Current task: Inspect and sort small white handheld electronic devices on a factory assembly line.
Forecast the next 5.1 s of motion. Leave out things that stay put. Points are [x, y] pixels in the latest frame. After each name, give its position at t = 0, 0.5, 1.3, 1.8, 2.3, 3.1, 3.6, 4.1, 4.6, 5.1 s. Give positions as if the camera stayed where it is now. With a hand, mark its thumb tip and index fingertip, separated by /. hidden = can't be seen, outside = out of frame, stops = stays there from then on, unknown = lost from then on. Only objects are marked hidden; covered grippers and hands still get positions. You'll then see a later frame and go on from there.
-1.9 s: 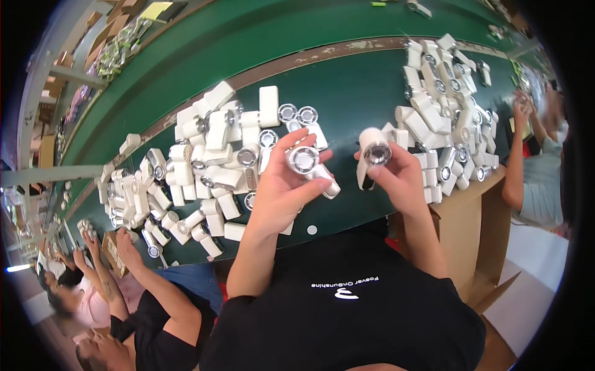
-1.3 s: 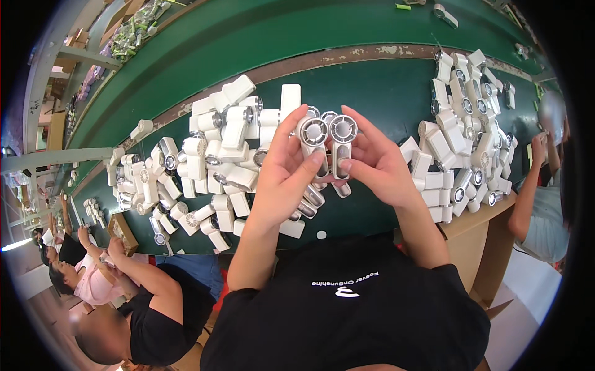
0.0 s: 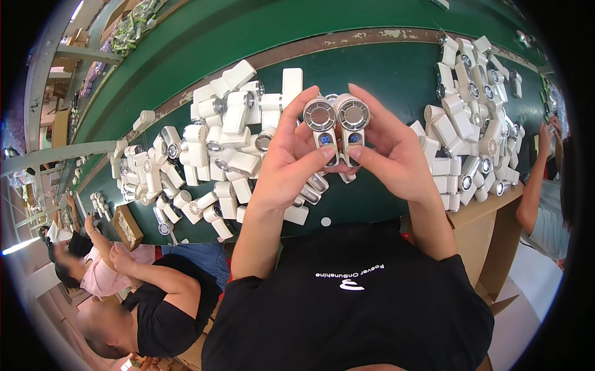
white handheld fan: [323, 128] [321, 128] [224, 143] [260, 132] [280, 109] hidden hidden hidden hidden hidden
white handheld fan: [352, 128] [352, 127] [250, 146] [317, 124] stops
white handheld fan: hidden hidden [430, 156] [425, 156] [436, 156] [472, 144] [472, 131] [464, 131] [437, 127] [423, 134]
white handheld fan: [441, 4] [441, 4] [441, 4] [441, 4] [441, 4] [441, 4] outside [438, 58] [503, 132] [451, 146]
left hand: [332, 149]/[313, 89] [332, 150]/[310, 88] [250, 147]/[213, 113] [275, 137]/[243, 100] [295, 128]/[280, 94] [356, 80]/[363, 51] outside [376, 77]/[368, 56] [407, 142]/[409, 63] [394, 153]/[390, 69]
right hand: [353, 151]/[353, 88] [350, 149]/[353, 87] [435, 158]/[450, 136] [419, 164]/[435, 136] [433, 165]/[449, 129] [483, 150]/[467, 130] [461, 146]/[474, 109] [451, 146]/[468, 105] [429, 148]/[439, 85] [415, 154]/[424, 88]

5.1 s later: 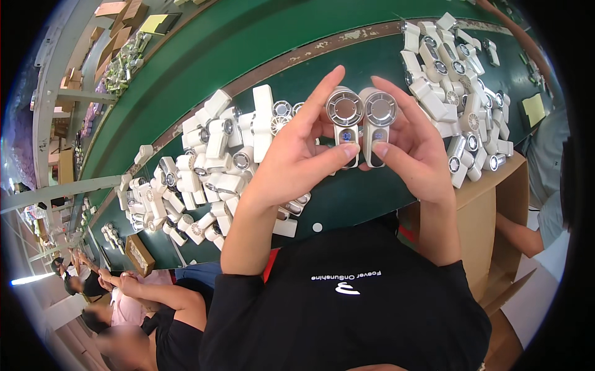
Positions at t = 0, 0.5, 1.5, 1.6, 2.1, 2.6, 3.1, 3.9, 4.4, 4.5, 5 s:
white handheld fan: [377, 124] [376, 121] [292, 60] [293, 60] [274, 85] stops
white handheld fan: [346, 123] [344, 120] [282, 61] [284, 61] hidden hidden hidden hidden hidden hidden hidden
white handheld fan: hidden hidden [369, 140] [371, 140] [375, 130] [363, 133] [372, 122] [358, 118] [368, 118] [367, 119] [375, 120]
white handheld fan: outside outside outside outside hidden hidden hidden [252, 52] [306, 103] [313, 104] [332, 113]
left hand: [355, 149]/[337, 71] [352, 146]/[336, 71] [288, 72]/[295, 47] [291, 73]/[296, 50] [295, 66]/[284, 70] [266, 92]/[255, 70] [250, 58]/[243, 46] [256, 44]/[243, 28] [315, 110]/[289, 67] [320, 114]/[293, 67] [338, 135]/[321, 73]
right hand: [378, 145]/[377, 80] [376, 143]/[374, 79] [384, 150]/[368, 127] [385, 150]/[369, 128] [371, 153]/[373, 126] [355, 156]/[349, 124] [378, 105]/[357, 104] [353, 135]/[357, 91] [361, 124]/[365, 86] [362, 128]/[366, 85] [372, 139]/[375, 83]

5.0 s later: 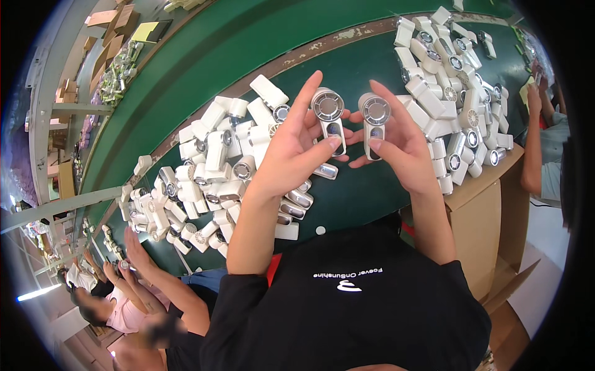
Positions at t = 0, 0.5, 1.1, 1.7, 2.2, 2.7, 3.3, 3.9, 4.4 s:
white handheld fan: [374, 123] [373, 125] [371, 125] [361, 118] hidden hidden hidden hidden hidden
white handheld fan: [330, 118] [331, 121] [329, 120] [347, 102] [308, 87] hidden hidden hidden hidden
white handheld fan: [423, 96] [423, 96] [423, 96] [423, 96] [423, 96] [420, 95] [452, 92] [411, 103] [379, 123]
white handheld fan: hidden hidden hidden outside outside outside outside [341, 74] [370, 162]
left hand: [337, 140]/[317, 77] [338, 142]/[322, 79] [335, 140]/[319, 78] [361, 126]/[335, 68] [317, 106]/[310, 88] [346, 53]/[345, 45] [333, 10]/[329, 1] [295, 77]/[283, 38] [346, 140]/[326, 80]
right hand: [371, 142]/[372, 85] [372, 145]/[372, 84] [369, 144]/[369, 84] [370, 126]/[358, 93] [449, 47]/[443, 37] [419, 110]/[427, 90] [447, 100]/[449, 72] [407, 123]/[409, 65] [378, 143]/[378, 80]

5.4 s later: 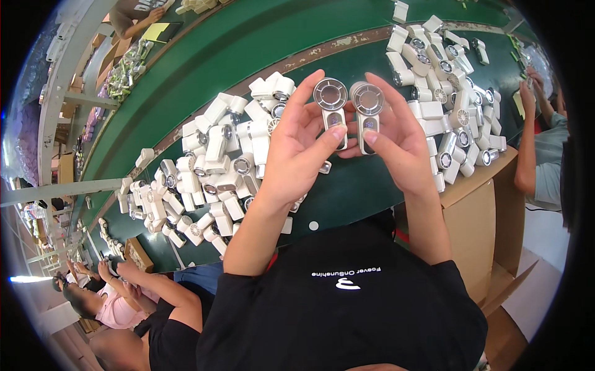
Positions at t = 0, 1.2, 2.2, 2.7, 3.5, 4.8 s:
white handheld fan: [368, 113] [322, 133] [328, 135] stops
white handheld fan: [333, 109] [91, 81] hidden [43, 85] [49, 73] [65, 34]
left hand: [344, 130]/[320, 74] [221, 87]/[158, 16] unknown
right hand: [368, 132]/[368, 77] [325, 141]/[330, 112] [384, 128]/[395, 100] [391, 133]/[401, 100] [393, 131]/[403, 99] [393, 136]/[404, 103]

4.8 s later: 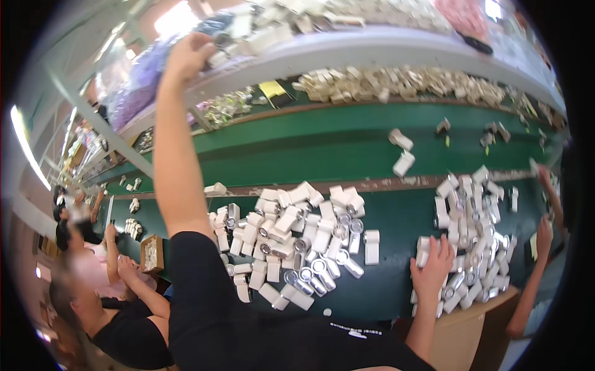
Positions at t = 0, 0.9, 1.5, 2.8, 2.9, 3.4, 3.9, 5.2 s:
white handheld fan: [214, 44] [189, 49] hidden hidden hidden hidden hidden hidden
white handheld fan: [423, 250] [410, 239] [397, 227] [392, 212] [393, 218] [393, 227] [394, 227] [399, 156]
white handheld fan: hidden hidden [408, 234] [403, 238] [414, 237] [413, 237] [417, 236] [437, 170]
white handheld fan: [403, 164] [403, 164] [403, 164] [374, 208] [375, 211] [376, 217] [375, 218] [315, 213]
left hand: [210, 47]/[204, 40] [192, 48]/[184, 40] [363, 151]/[354, 131] [382, 227]/[380, 212] [382, 233]/[381, 211] [376, 240]/[374, 194] [374, 241]/[374, 194] [336, 230]/[326, 188]
right hand: [416, 261]/[434, 237] [408, 255]/[421, 241] [391, 238]/[397, 233] [385, 236]/[399, 220] [388, 236]/[398, 225] [388, 240]/[399, 229] [388, 240]/[398, 229] [398, 174]/[409, 161]

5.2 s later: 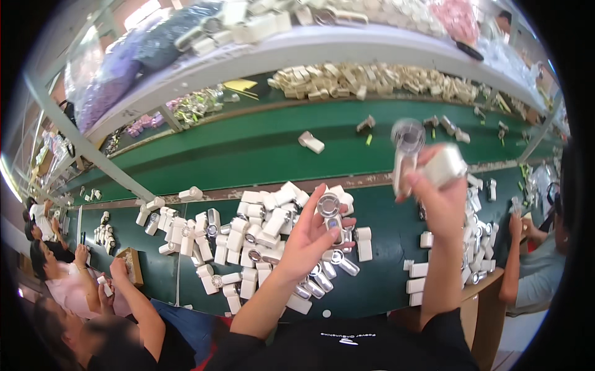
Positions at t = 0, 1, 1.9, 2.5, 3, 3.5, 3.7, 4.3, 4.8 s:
white handheld fan: [443, 167] hidden hidden [409, 183] [384, 222] [407, 219] [407, 223] [411, 240] [410, 243]
white handheld fan: [331, 215] [294, 241] [280, 219] [230, 188] hidden hidden hidden hidden hidden
white handheld fan: [311, 143] [311, 143] [323, 136] [407, 178] [372, 227] [384, 222] [376, 229] stops
left hand: [336, 230]/[321, 187] [293, 254]/[277, 210] [278, 231]/[256, 194] [240, 200]/[221, 173] [237, 175]/[231, 161] [382, 220]/[396, 171] [384, 239]/[401, 185] [387, 253]/[404, 197] [389, 252]/[406, 196]
right hand: [407, 171]/[415, 158] [324, 37]/[337, 19] [319, 148]/[318, 130] [397, 189]/[402, 181] [378, 227]/[384, 219] [393, 213]/[400, 206] [390, 221]/[398, 210] [395, 236]/[405, 225] [394, 238]/[404, 228]

